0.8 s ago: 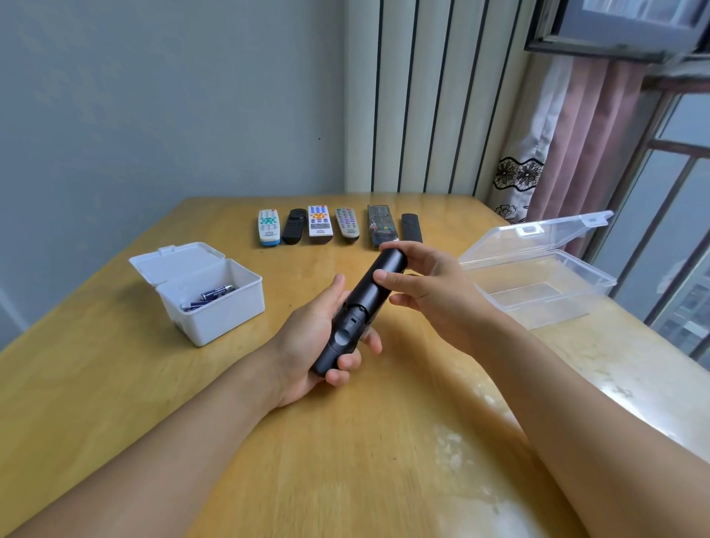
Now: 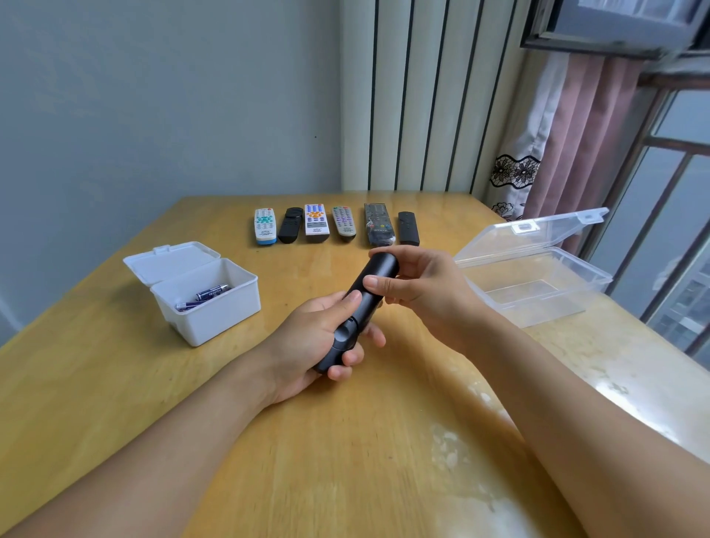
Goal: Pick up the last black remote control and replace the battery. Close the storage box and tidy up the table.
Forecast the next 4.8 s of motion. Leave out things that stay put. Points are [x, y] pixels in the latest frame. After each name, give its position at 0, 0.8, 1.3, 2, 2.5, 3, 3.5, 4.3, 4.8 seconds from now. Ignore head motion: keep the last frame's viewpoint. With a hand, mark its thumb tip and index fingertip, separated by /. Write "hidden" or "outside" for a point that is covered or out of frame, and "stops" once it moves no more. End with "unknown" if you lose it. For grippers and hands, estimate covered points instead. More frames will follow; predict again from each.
slim black remote control: [357, 312] [357, 287] [351, 288] [290, 221] [229, 222] [230, 228] stops
white battery box with hinged lid: [207, 300] [207, 300] [207, 300] [207, 300] [221, 304] [221, 302] [221, 301] [267, 307] [335, 335]
left hand: [362, 292]/[382, 298] [350, 286]/[343, 299] [346, 289]/[336, 298] [168, 227]/[130, 218] [176, 274]/[119, 259] [178, 270]/[147, 253] [181, 273]/[173, 259] [247, 277]/[258, 256] [352, 302]/[353, 286]
right hand: [366, 285]/[371, 258] [365, 271]/[382, 239] [374, 267]/[380, 236] [304, 229]/[296, 215] [229, 232]/[233, 234] [285, 234]/[281, 227] [293, 235]/[285, 229] [290, 201]/[253, 244] [342, 301]/[323, 293]

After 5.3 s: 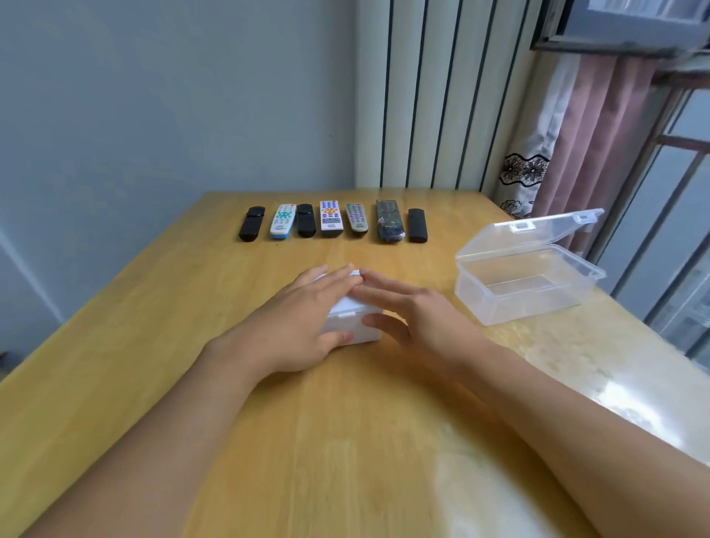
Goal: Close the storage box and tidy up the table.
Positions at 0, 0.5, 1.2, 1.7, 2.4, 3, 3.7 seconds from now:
white battery box with hinged lid: [352, 314] [347, 311] [342, 310] [355, 301] [370, 291] [385, 292] [550, 303]
clear plastic storage box: [527, 282] [527, 282] [527, 282] [527, 282] [515, 286] [507, 279] [518, 258]
left hand: [352, 331]/[362, 269] [356, 322]/[367, 272] [342, 325]/[350, 273] [352, 320]/[363, 270] [540, 336]/[523, 262] [404, 324]/[373, 252] [555, 322]/[503, 259]
right hand: [368, 317]/[349, 282] [372, 312]/[365, 284] [359, 311]/[353, 290] [386, 278]/[381, 253] [565, 324]/[530, 269] [522, 290]/[517, 274] [601, 237]/[577, 238]

